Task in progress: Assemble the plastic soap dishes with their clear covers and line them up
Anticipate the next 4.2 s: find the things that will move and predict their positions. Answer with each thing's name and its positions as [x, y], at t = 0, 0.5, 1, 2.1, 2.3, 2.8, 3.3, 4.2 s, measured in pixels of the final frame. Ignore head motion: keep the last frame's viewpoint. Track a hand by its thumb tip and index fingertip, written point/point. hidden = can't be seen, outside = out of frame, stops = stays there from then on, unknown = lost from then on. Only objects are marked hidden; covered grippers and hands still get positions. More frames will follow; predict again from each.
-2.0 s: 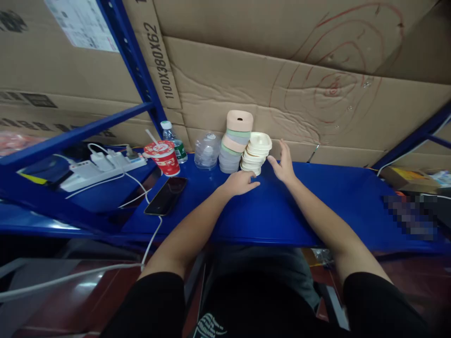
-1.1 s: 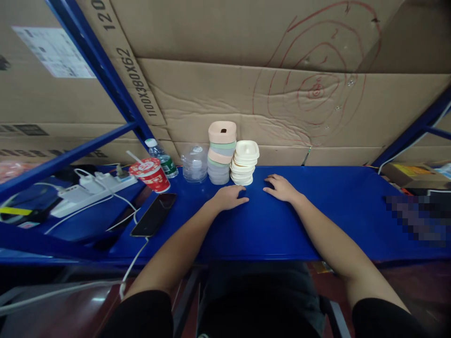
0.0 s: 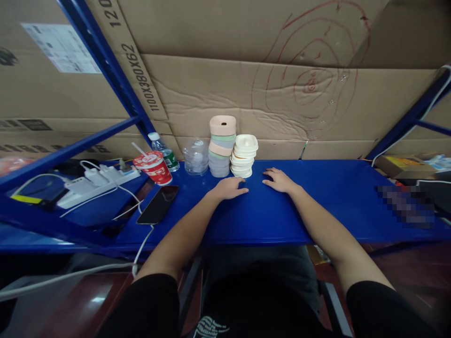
cream soap dish base: [246, 143] [246, 143] [246, 143] [246, 143] [246, 143] [246, 142] [276, 157] [257, 183]
right hand: [262, 181]/[262, 173] [263, 181]/[263, 172] [262, 182]/[262, 173] [263, 174]/[266, 160] [259, 160]/[268, 142] [248, 150]/[250, 146] [290, 148]/[288, 151] [270, 182]/[260, 180]

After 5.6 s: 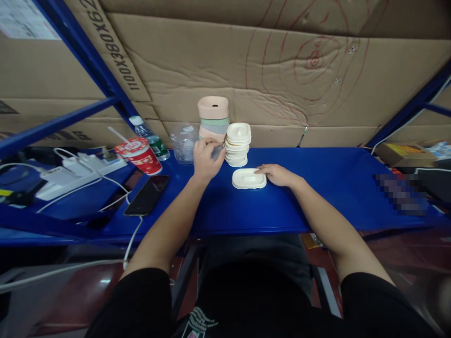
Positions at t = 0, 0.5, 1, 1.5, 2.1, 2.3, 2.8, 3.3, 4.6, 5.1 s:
pink slotted soap dish tray: [214, 107] [214, 106] [211, 93] [252, 168] [249, 172] [247, 173] [248, 174] stops
clear plastic cover: [185, 136] [185, 136] [185, 136] [185, 136] [185, 136] [185, 136] [185, 136] [185, 136] [247, 153] [248, 171]
left hand: [223, 149]/[220, 145] [225, 109]/[206, 101] [219, 101]/[215, 112] [241, 177]/[237, 166] [236, 181]/[239, 167] [235, 182]/[239, 167] [235, 178]/[234, 166] [196, 146]/[179, 130] [239, 171]/[234, 153] [238, 179]/[240, 166]
right hand: [266, 174]/[252, 174] [267, 174]/[252, 174] [264, 174]/[250, 167] [266, 152]/[258, 155] [255, 187]/[254, 161] [253, 189]/[250, 163] [254, 188]/[252, 161] [254, 188]/[252, 161] [266, 161]/[264, 140] [256, 183]/[256, 157]

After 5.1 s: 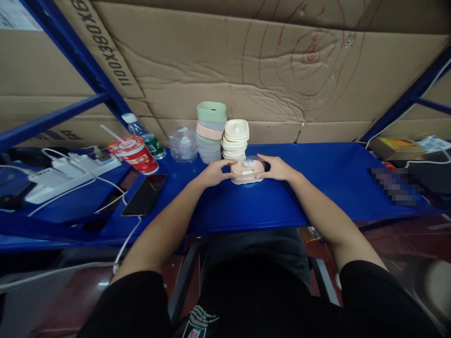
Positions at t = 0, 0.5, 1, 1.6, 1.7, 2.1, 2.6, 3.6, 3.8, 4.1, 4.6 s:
cream soap dish base: [247, 181] [247, 182] [247, 182] [269, 166] [277, 160] [282, 154] hidden hidden hidden [287, 157] [287, 157]
pink slotted soap dish tray: [247, 174] [248, 173] [247, 172] [269, 160] [277, 155] [282, 149] stops
clear plastic cover: [247, 168] [248, 169] [248, 169] [270, 156] [278, 151] [283, 146] stops
cream soap dish base: [237, 129] [237, 129] [237, 129] [237, 129] [237, 129] [237, 129] [237, 129] [249, 120] [261, 134] [245, 161] [244, 181]
left hand: [237, 176]/[238, 163] [236, 177]/[239, 164] [237, 181]/[239, 163] [237, 179]/[238, 165] [237, 179]/[238, 166] [237, 179]/[238, 167] [237, 179]/[238, 167] [234, 169]/[234, 162] [238, 169]/[235, 154] [237, 163]/[239, 155] [234, 174]/[238, 171]
right hand: [255, 179]/[254, 154] [256, 180]/[254, 157] [256, 183]/[250, 155] [274, 169]/[274, 150] [278, 164]/[285, 146] [281, 153]/[288, 145] [263, 147]/[267, 135] [258, 137]/[255, 132] [262, 152]/[262, 147] [240, 184]/[240, 179] [225, 132]/[225, 119]

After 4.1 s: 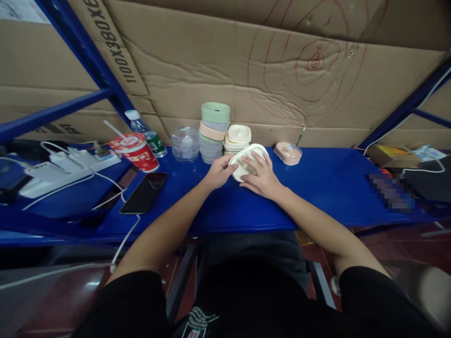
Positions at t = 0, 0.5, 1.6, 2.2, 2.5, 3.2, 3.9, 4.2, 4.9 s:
cream soap dish base: [247, 162] [245, 182] [237, 188] [237, 188] [237, 192] [240, 186] stops
green slotted soap dish tray: [216, 112] [216, 112] [236, 159] [241, 176] [240, 182] [241, 177] stops
left hand: [239, 163]/[241, 156] [234, 175]/[238, 172] [217, 144]/[231, 148] [232, 162]/[233, 162] [225, 177]/[229, 176] [229, 170]/[232, 168] [235, 169]/[232, 168] [236, 175]/[232, 171] [191, 141]/[178, 130]
right hand: [240, 184]/[241, 180] [228, 132]/[228, 119] [254, 174]/[245, 160] [248, 195]/[240, 167] [247, 199]/[237, 176] [246, 193]/[240, 172] stops

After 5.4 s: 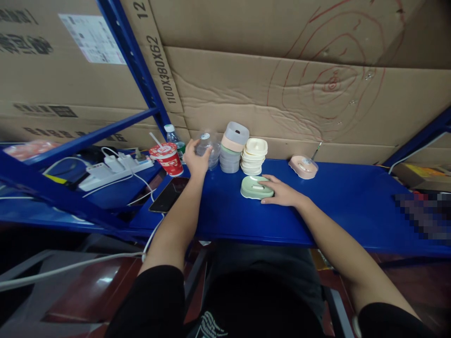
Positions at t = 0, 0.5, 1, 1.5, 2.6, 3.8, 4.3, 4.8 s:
clear plastic cover: [207, 146] [236, 150] [262, 182] [263, 183] [266, 179] hidden hidden hidden
cream soap dish base: [256, 146] [256, 146] [256, 146] [256, 146] [256, 146] [256, 146] [259, 143] [275, 164]
left hand: [209, 148]/[199, 140] [234, 163]/[228, 145] [251, 189]/[254, 174] [251, 192]/[256, 176] [252, 191]/[255, 174] [251, 188]/[253, 177] [250, 186]/[250, 175] [247, 182]/[248, 172]
right hand: [261, 205]/[257, 183] [267, 188]/[269, 160] [262, 194]/[259, 174] [263, 198]/[259, 177] [264, 195]/[264, 172] [266, 163]/[269, 150] [263, 155]/[264, 149] [285, 160]/[286, 158]

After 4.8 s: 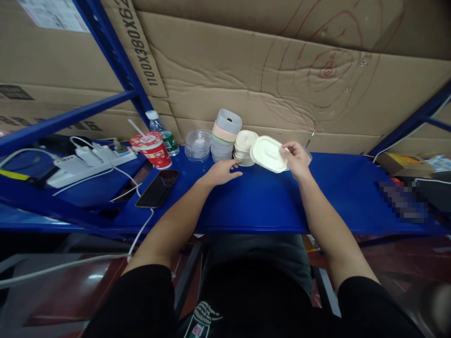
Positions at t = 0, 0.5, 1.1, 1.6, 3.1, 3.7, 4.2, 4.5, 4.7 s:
cream soap dish base: [269, 154] [249, 187] stops
gray slotted soap dish tray: [229, 120] [229, 120] [228, 107] [250, 174] stops
left hand: [241, 174]/[241, 163] [232, 145]/[227, 134] [236, 126]/[219, 110] [238, 186]/[243, 164] [235, 191]/[244, 169] stops
right hand: [279, 151]/[279, 148] [254, 179]/[252, 175] [254, 176]/[251, 170] [260, 164]/[262, 169] [261, 169]/[262, 175] [260, 167]/[262, 174] stops

